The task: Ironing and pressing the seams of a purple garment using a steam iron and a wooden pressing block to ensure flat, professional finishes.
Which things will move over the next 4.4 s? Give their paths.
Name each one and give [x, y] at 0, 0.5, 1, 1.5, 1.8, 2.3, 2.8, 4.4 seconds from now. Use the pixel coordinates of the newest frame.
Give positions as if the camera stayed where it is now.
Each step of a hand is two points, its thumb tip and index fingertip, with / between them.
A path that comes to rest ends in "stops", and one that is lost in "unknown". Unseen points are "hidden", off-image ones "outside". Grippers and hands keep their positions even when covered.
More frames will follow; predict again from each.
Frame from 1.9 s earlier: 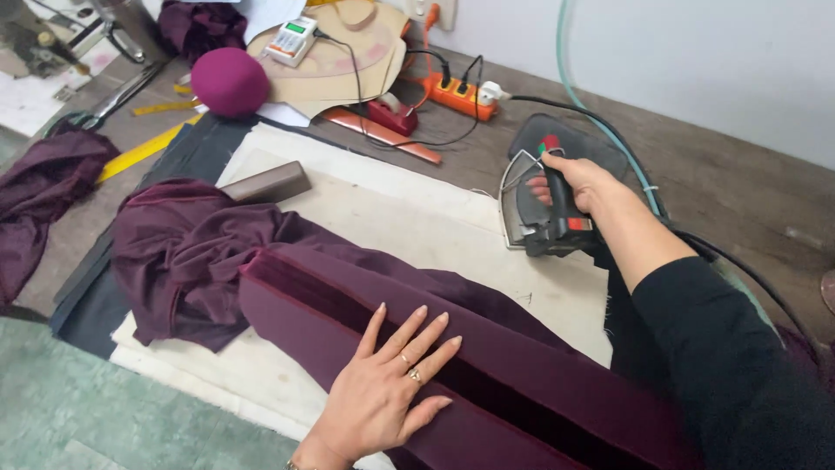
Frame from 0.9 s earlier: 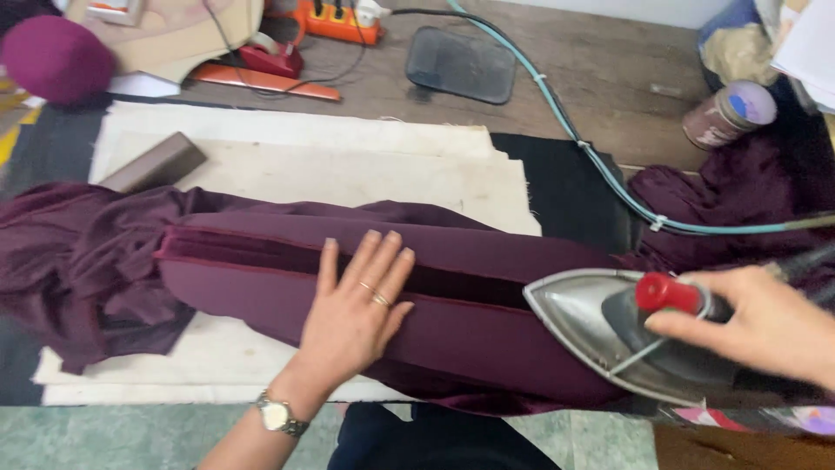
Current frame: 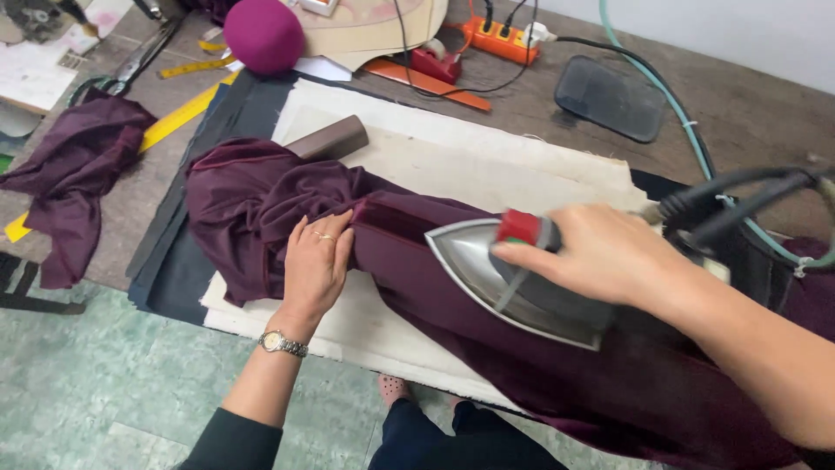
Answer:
steam iron: [535, 281] [433, 245] [661, 330] outside outside [738, 180] [645, 144] [645, 148]
wooden pressing block: [321, 142] [321, 142] [321, 145] [407, 129] [564, 275] [714, 268] [465, 164] [457, 164]
purple garment: [457, 274] [457, 274] [457, 274] [457, 274] [457, 274] [457, 274] [457, 274] [481, 288]
left hand: [349, 232]/[350, 207] [287, 153]/[291, 145] [308, 155]/[304, 153] [427, 166]/[430, 107] [592, 312]/[639, 265] [717, 298]/[766, 265] [476, 174]/[486, 157] [691, 306]/[684, 292]
right hand: [495, 253]/[569, 266] [378, 216]/[449, 223] [641, 320]/[696, 343] outside outside [726, 139]/[735, 157] [644, 110]/[656, 114] [799, 269]/[788, 263]

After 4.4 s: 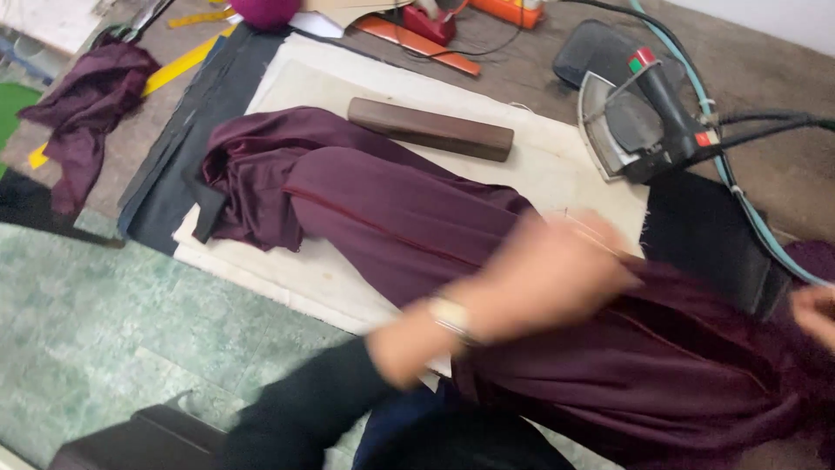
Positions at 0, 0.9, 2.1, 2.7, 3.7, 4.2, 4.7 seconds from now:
purple garment: [457, 261] [466, 261] [457, 252] [461, 258] [470, 258] [457, 246] [466, 247]
left hand: [613, 285]/[615, 272] [318, 127]/[313, 127] [315, 141]/[304, 149] [354, 164]/[368, 163] [347, 133]/[339, 136] [387, 194]/[407, 188] [366, 193]/[394, 181]
right hand: [790, 272]/[781, 265] [774, 370]/[786, 422] [614, 255]/[615, 255] [574, 247]/[573, 228] [564, 218]/[566, 223] [504, 255]/[500, 234] [579, 291]/[576, 265]

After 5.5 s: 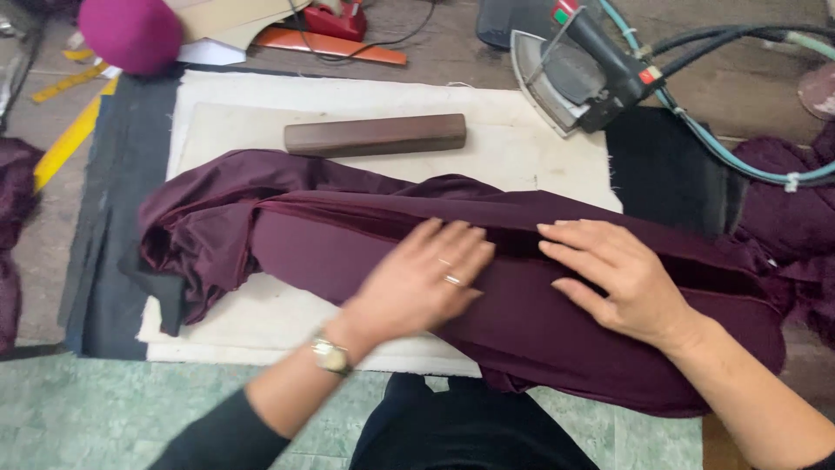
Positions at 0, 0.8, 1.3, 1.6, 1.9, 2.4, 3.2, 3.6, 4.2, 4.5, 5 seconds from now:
purple garment: [470, 268] [466, 264] [450, 262] [449, 263] [450, 261] [463, 264] [474, 260] [475, 261] [451, 272] stops
left hand: [480, 293]/[489, 248] [315, 253]/[313, 240] [269, 219]/[270, 212] [265, 238]/[266, 230] [264, 222]/[257, 217] [261, 224]/[264, 200] [398, 273]/[386, 217] [392, 271]/[395, 218] [415, 272]/[412, 209] [391, 258]/[383, 196] [470, 275]/[458, 213]
right hand: [553, 280]/[542, 246] [418, 195]/[417, 189] [340, 193]/[341, 192] [320, 205]/[323, 199] [327, 184]/[325, 184] [405, 247]/[409, 241] [408, 203]/[412, 202] [436, 183]/[430, 180] [633, 291]/[628, 230] [705, 153]/[703, 118] [569, 27]/[590, 49]

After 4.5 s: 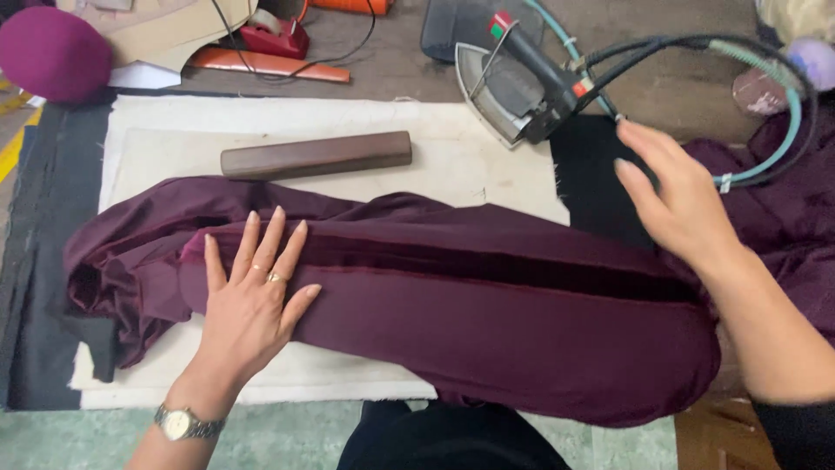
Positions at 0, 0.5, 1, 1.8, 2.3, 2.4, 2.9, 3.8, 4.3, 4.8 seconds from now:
steam iron: [515, 89] [517, 85] [544, 128] [518, 294] [378, 284] [337, 284] [222, 279] [545, 116] [488, 92] [492, 90]
wooden pressing block: [317, 155] [317, 155] [317, 155] [317, 155] [317, 155] [317, 155] [317, 157] [318, 159] [247, 167] [390, 254]
left hand: [319, 289]/[305, 226] [402, 301]/[384, 239] [392, 298]/[397, 254] [331, 302]/[324, 257] [205, 290]/[198, 254] [181, 289]/[171, 256] [20, 310]/[29, 277] [300, 178]/[304, 135] [230, 198]/[229, 147] [358, 287]/[369, 228]
right hand: [622, 167]/[619, 132] [502, 41]/[525, 62] [528, 65]/[569, 102] [502, 283]/[521, 294] [339, 268]/[412, 263] [287, 266]/[366, 254] [87, 276]/[194, 234] [522, 54]/[591, 87] [462, 40]/[497, 74] [561, 56]/[562, 72]

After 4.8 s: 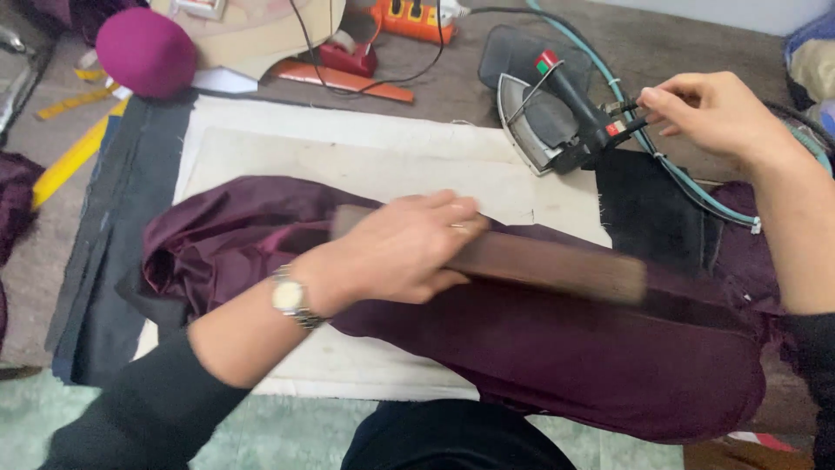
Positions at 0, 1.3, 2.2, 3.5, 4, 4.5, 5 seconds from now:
wooden pressing block: [489, 256] [308, 148] stops
purple garment: [470, 300] [398, 270] [434, 288] [471, 299] [474, 304] [475, 311] [476, 319]
left hand: [461, 283]/[478, 230] [245, 303]/[207, 280] [401, 350]/[379, 354] [276, 228]/[267, 233] [307, 327]/[288, 315] [303, 313]/[321, 286] [388, 337]/[389, 304]
right hand: [645, 95]/[640, 109] [407, 235]/[414, 235] [493, 234]/[502, 241] [498, 232]/[495, 223] [511, 325]/[499, 311] [512, 340]/[494, 323] [582, 281]/[574, 280]

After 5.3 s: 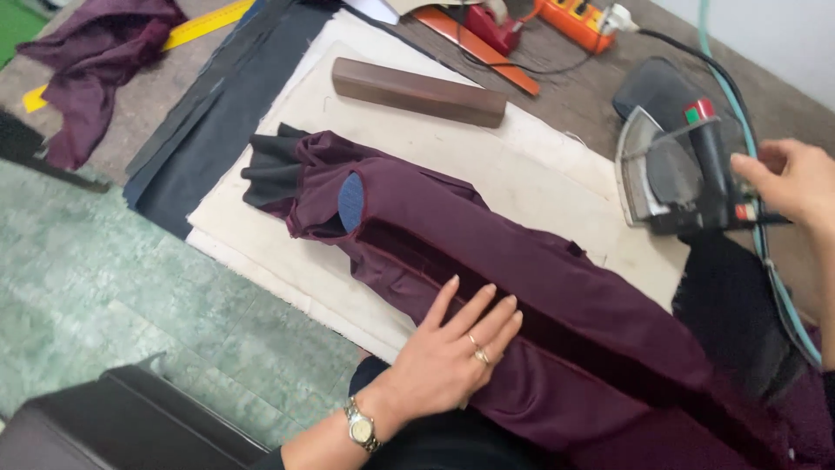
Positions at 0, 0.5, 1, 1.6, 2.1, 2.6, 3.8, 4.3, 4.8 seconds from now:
steam iron: [678, 174] [677, 177] [647, 231] [411, 282] [459, 304] [764, 185] [640, 162] stops
wooden pressing block: [419, 93] [419, 93] [419, 93] [419, 93] [419, 93] [419, 93] [443, 273] [219, 94] [205, 102]
purple garment: [522, 320] [522, 320] [495, 298] [494, 316] [515, 303] [515, 303] [515, 303] [515, 303] [464, 262]
left hand: [499, 353]/[520, 316] [389, 258]/[388, 234] [380, 229]/[348, 215] [313, 206]/[309, 205] [213, 191]/[212, 193] [396, 119]/[398, 86] [398, 286]/[431, 230] [225, 120]/[212, 82] [300, 186]/[290, 174]
right hand: [735, 158]/[759, 154] [694, 107]/[691, 146] [697, 174]/[723, 227] [386, 254]/[461, 262] [448, 293]/[518, 295] [777, 116]/[810, 173] unknown

